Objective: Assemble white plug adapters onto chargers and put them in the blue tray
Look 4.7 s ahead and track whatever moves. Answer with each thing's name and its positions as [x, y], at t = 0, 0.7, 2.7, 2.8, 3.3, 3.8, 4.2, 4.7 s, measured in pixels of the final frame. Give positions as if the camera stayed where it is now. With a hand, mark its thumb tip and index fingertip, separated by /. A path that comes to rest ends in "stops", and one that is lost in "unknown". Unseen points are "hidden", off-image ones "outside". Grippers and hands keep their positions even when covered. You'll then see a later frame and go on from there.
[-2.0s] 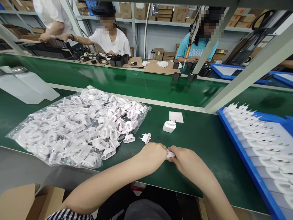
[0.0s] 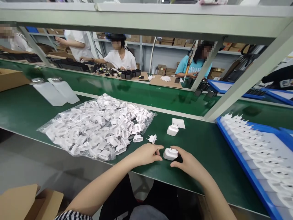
white charger with plug: [170, 154] [173, 134] [174, 136] stops
left hand: [162, 157]/[161, 157] [139, 131]/[142, 120] [174, 143]/[174, 128] [174, 143]/[172, 126] [170, 143]/[167, 127] [168, 144]/[166, 135] [155, 137]/[153, 126] [155, 138]/[153, 128]
right hand: [171, 162]/[169, 148] [176, 137]/[182, 143] unknown

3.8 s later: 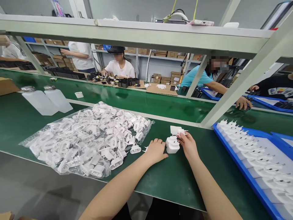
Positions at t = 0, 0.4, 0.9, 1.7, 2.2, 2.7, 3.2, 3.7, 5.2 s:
white two-pin plug adapter: [181, 133] [182, 134] [181, 137] [186, 132] [188, 131] [183, 138] [184, 128] [180, 129] [184, 130]
left hand: [167, 155]/[165, 144] [154, 147]/[151, 135] [154, 148]/[151, 138] [137, 130]/[136, 124] [162, 139]/[164, 134] [161, 145]/[161, 139] [162, 131]/[161, 131] [163, 121]/[163, 120] [167, 122]/[165, 122]
right hand: [181, 132]/[182, 132] [181, 134]/[181, 132] [181, 138]/[180, 136] [184, 134]/[186, 131] [188, 131]/[187, 131] [183, 138]/[184, 138] [184, 127]/[182, 127] [180, 130]/[179, 129] [185, 129]/[184, 128]

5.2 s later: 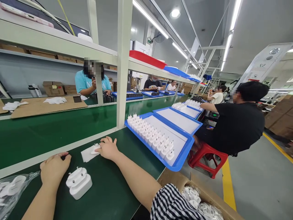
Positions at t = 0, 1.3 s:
white two-pin plug adapter: [96, 149] [102, 145]
right hand: [95, 147]/[96, 146] [100, 145]/[102, 142]

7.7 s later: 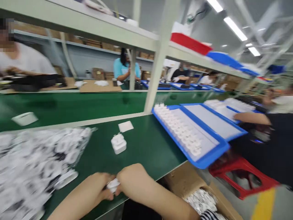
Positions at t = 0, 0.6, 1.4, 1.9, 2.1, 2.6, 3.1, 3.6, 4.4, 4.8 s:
white charger body: [113, 186] [115, 183] [122, 155] stops
white charger body: [25, 119] [25, 119] [25, 119] [58, 116] [71, 111] [62, 117] outside outside hidden hidden
white two-pin plug adapter: [114, 183] [114, 180] [122, 151] stops
white two-pin plug adapter: [67, 178] [67, 178] [67, 178] [67, 178] [67, 178] [67, 178] [62, 184] [98, 173] [97, 187] [99, 187]
left hand: [107, 196]/[111, 196] [113, 193]/[114, 185] [116, 167]/[107, 151] [77, 125]/[63, 117] [78, 116]/[69, 112] [77, 121]/[73, 116] outside/[68, 208] [87, 212]/[89, 194] [87, 207]/[85, 190] [88, 207]/[86, 189]
right hand: [118, 191]/[121, 189] [118, 186]/[116, 183] [127, 155]/[124, 150] [132, 150]/[131, 144] [133, 149]/[133, 145] [135, 146]/[136, 146] [57, 187]/[50, 186] [97, 179]/[86, 177] [91, 201]/[89, 193] [91, 201]/[88, 192]

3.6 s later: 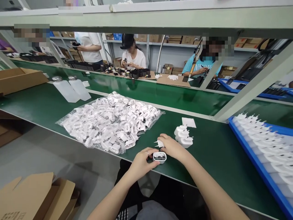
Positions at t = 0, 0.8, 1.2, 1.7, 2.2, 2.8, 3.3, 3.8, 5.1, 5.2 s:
white charger with plug: [183, 136] [183, 136] [183, 136] [183, 136] [183, 136] [183, 136] [185, 135] hidden outside outside
white charger with plug: [181, 131] [181, 131] [181, 131] [181, 131] [181, 131] [181, 131] [183, 128] outside outside outside
white charger body: [185, 142] [185, 142] [185, 142] [185, 142] [185, 142] [185, 142] [188, 141] hidden outside outside
white charger body: [159, 157] [155, 156] [157, 157] [159, 154] [164, 150] [196, 152] [215, 153] hidden hidden hidden
white two-pin plug adapter: [187, 140] [187, 140] [187, 140] [187, 140] [187, 140] [187, 140] [187, 139] hidden outside outside
white two-pin plug adapter: [160, 144] [160, 152] [161, 153] [163, 154] [162, 154] [188, 147] [184, 144] hidden outside outside
left hand: [158, 161]/[161, 152] [159, 158]/[159, 148] [160, 159]/[160, 148] [160, 159]/[160, 156] [160, 161]/[159, 159] [187, 162]/[172, 131] [188, 153]/[189, 136] unknown
right hand: [163, 147]/[157, 141] [162, 157]/[162, 151] [162, 157]/[160, 150] [162, 158]/[163, 160] [163, 159]/[164, 161] [194, 156]/[192, 148] [198, 128]/[187, 123] unknown

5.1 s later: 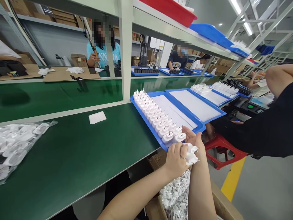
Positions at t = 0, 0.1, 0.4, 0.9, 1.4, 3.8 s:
white charger body: [191, 150] [193, 157] [187, 169] [170, 157] [151, 123] hidden
white charger body: [191, 159] [193, 168] [191, 184] [178, 166] [161, 126] [154, 86]
white two-pin plug adapter: [193, 149] [196, 156] [189, 168] [173, 155] [155, 118] hidden
white two-pin plug adapter: [194, 159] [196, 168] [193, 183] [182, 164] [165, 121] [155, 84]
left hand: [193, 158]/[188, 146] [195, 168]/[190, 153] [195, 189]/[187, 164] [176, 170]/[170, 153] [157, 131]/[153, 115] [75, 100]/[70, 96]
right hand: [200, 130]/[184, 127] [202, 131]/[191, 130] [190, 187]/[186, 160] [170, 165]/[173, 155] [157, 127]/[157, 116] [153, 86]/[154, 86]

